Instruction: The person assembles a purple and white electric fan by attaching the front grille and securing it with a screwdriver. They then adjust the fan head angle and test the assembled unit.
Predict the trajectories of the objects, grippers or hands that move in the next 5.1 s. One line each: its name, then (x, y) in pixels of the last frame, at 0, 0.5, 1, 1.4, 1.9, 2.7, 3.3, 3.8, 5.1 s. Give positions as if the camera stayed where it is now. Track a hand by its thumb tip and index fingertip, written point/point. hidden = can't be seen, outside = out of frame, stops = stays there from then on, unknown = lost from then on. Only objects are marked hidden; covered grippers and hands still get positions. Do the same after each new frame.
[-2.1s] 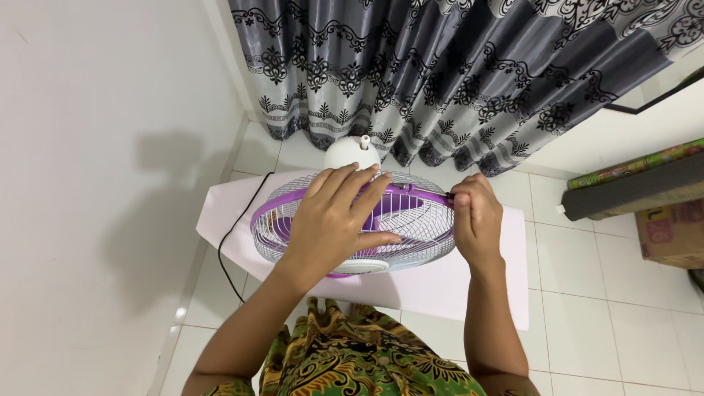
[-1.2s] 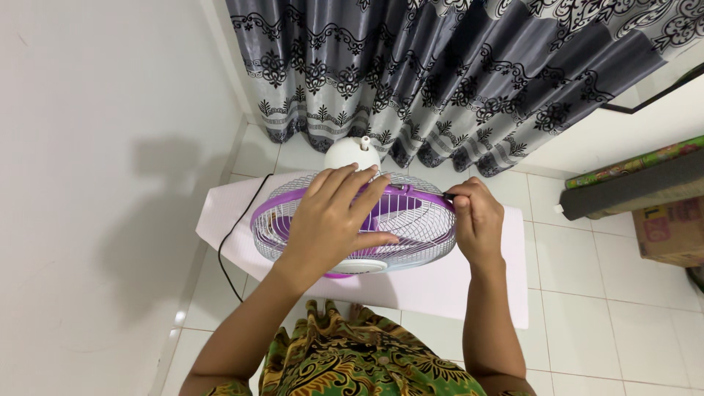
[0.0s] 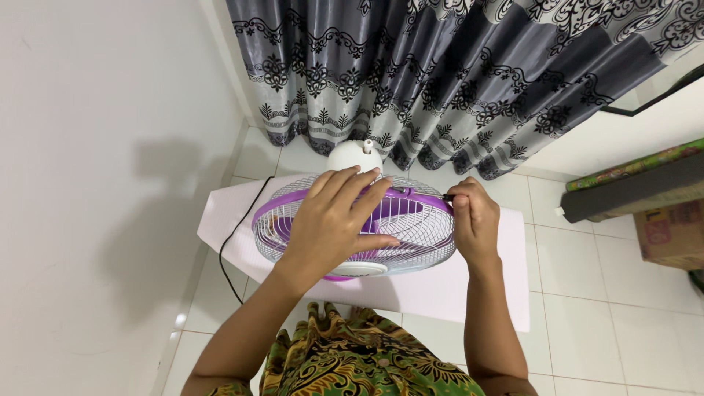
left hand: (397, 248)/(383, 180) (397, 243)/(383, 176) (398, 243)/(382, 178) (397, 245)/(381, 180) (397, 244)/(384, 173) (395, 244)/(379, 178) (393, 238)/(378, 176) (398, 202)/(391, 188) (400, 206)/(397, 198)
right hand: (456, 190)/(451, 195) (449, 199)/(460, 189) (446, 199)/(450, 189) (451, 190)/(450, 189) (452, 202)/(462, 176) (463, 190)/(460, 192) (450, 203)/(453, 180) (455, 204)/(460, 194) (458, 201)/(451, 216)

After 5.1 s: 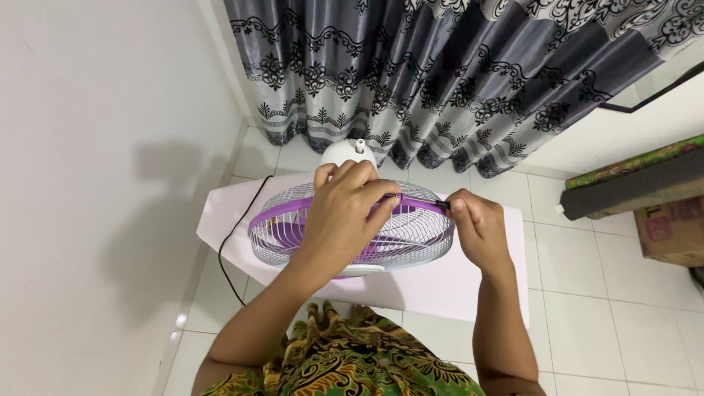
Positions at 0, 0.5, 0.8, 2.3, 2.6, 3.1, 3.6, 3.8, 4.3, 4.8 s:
left hand: (398, 202)/(395, 194) (391, 205)/(396, 156) (390, 203)/(390, 161) (392, 243)/(375, 183) (392, 244)/(375, 186) (390, 243)/(375, 185) (391, 239)/(375, 178) stops
right hand: (455, 197)/(449, 212) (441, 206)/(452, 197) (443, 203)/(450, 197) (447, 196)/(451, 191) (454, 188)/(452, 189) (457, 190)/(449, 188) (447, 194)/(454, 185) (449, 192)/(453, 186) (452, 190)/(449, 186) (452, 187)/(448, 187)

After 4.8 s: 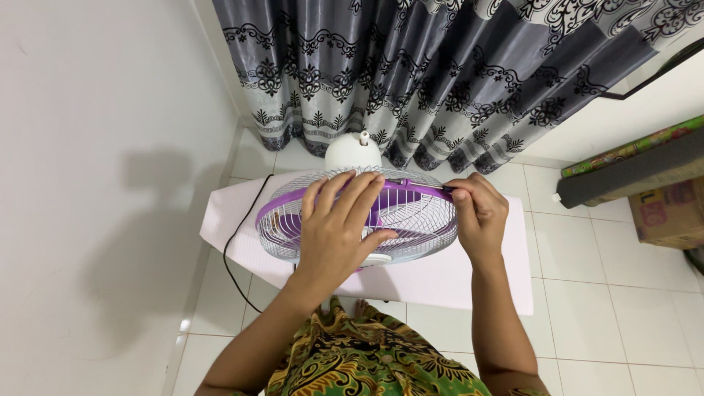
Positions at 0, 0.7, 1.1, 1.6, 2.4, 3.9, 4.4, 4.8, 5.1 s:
left hand: (396, 236)/(378, 179) (397, 237)/(379, 178) (397, 238)/(378, 179) (398, 239)/(380, 180) (395, 234)/(380, 173) (392, 233)/(378, 173) (398, 235)/(376, 171) (341, 225)/(300, 183) (348, 224)/(301, 181)
right hand: (453, 184)/(449, 184) (454, 187)/(457, 184) (453, 186)/(452, 187) (458, 186)/(453, 187) (454, 186)/(458, 181) (446, 186)/(451, 183) (457, 187)/(450, 186) (447, 215)/(462, 208) (419, 232)/(455, 216)

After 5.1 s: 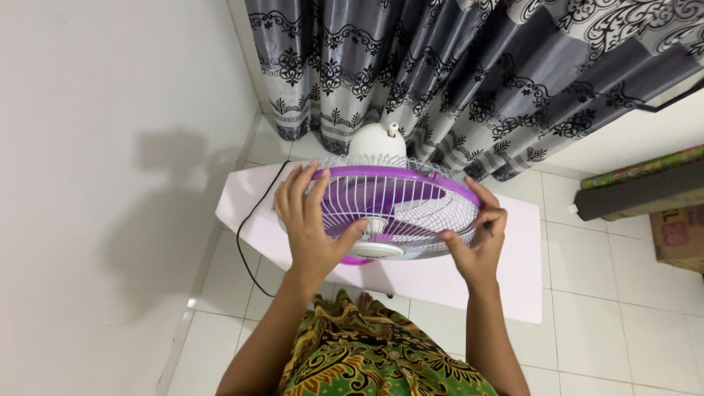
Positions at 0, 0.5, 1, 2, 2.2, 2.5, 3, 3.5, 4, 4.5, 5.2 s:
purple and white electric fan: (378, 202) (383, 200) (387, 198) (386, 192) (386, 192) (386, 192) (376, 195) (379, 192) (385, 179) (384, 184) (380, 195)
small black-handled screwdriver: hidden hidden hidden (434, 251) (426, 252) (424, 264) stops
left hand: (369, 218)/(325, 171) (363, 219)/(334, 181) (346, 227)/(319, 199) (360, 270)/(365, 258) (364, 271)/(367, 255) (343, 262)/(340, 249) (289, 213)/(288, 194) (291, 216)/(313, 197) (298, 198)/(320, 185) (293, 203)/(314, 187) (284, 213)/(305, 192)
right hand: (440, 233)/(477, 219) (453, 221)/(489, 206) (508, 219)/(496, 214) (422, 243)/(421, 249) (412, 246)/(417, 252) (420, 228)/(426, 230) (465, 221)/(457, 180) (468, 213)/(459, 181) (474, 195)/(464, 167) (471, 205)/(461, 176) (464, 228)/(459, 188)

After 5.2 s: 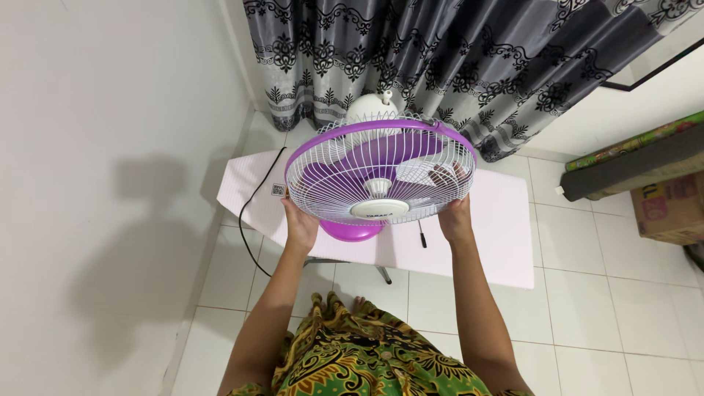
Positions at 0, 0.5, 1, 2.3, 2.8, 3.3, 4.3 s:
purple and white electric fan: (377, 172) (376, 174) (381, 174) (395, 171) (394, 171) (395, 172) (383, 182)
left hand: (282, 199)/(301, 179) (272, 194)/(280, 159) (338, 201)/(311, 154) (397, 278)/(383, 237) (404, 301)/(392, 254) (406, 301)/(394, 257) (322, 233)/(287, 191)
right hand: (459, 202)/(451, 166) (483, 191)/(473, 158) (454, 190)/(474, 144) (503, 124)/(472, 106) (507, 105)/(460, 95) (508, 108)/(461, 98) (485, 173)/(474, 157)

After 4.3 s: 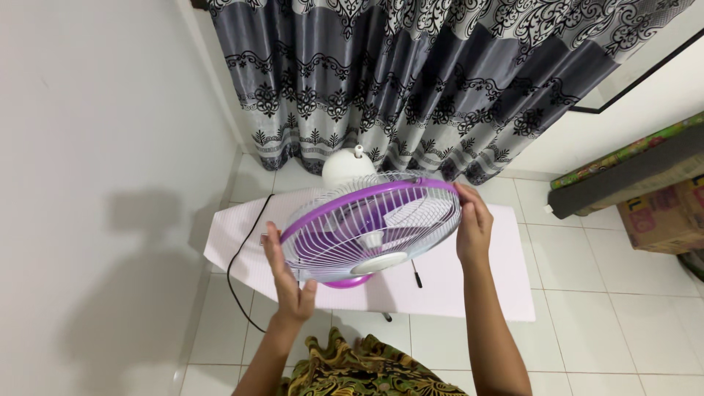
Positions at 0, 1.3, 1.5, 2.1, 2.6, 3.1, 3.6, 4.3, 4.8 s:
purple and white electric fan: (367, 223) (354, 228) (354, 229) (354, 229) (356, 230) (356, 227) (354, 220) stops
left hand: (312, 278)/(275, 240) (272, 222)/(267, 190) (272, 224)/(266, 191) (273, 233)/(259, 196) (289, 249)/(266, 212) (294, 252)/(268, 215) (248, 284)/(225, 236) (233, 290)/(263, 253) (260, 287)/(293, 253)
right hand: (467, 203)/(456, 188) (462, 249)/(440, 240) (463, 250)/(441, 238) (437, 264)/(451, 207) (452, 242)/(445, 206) (453, 233)/(444, 198) (494, 247)/(493, 202) (497, 267)/(468, 236) (493, 275)/(465, 243)

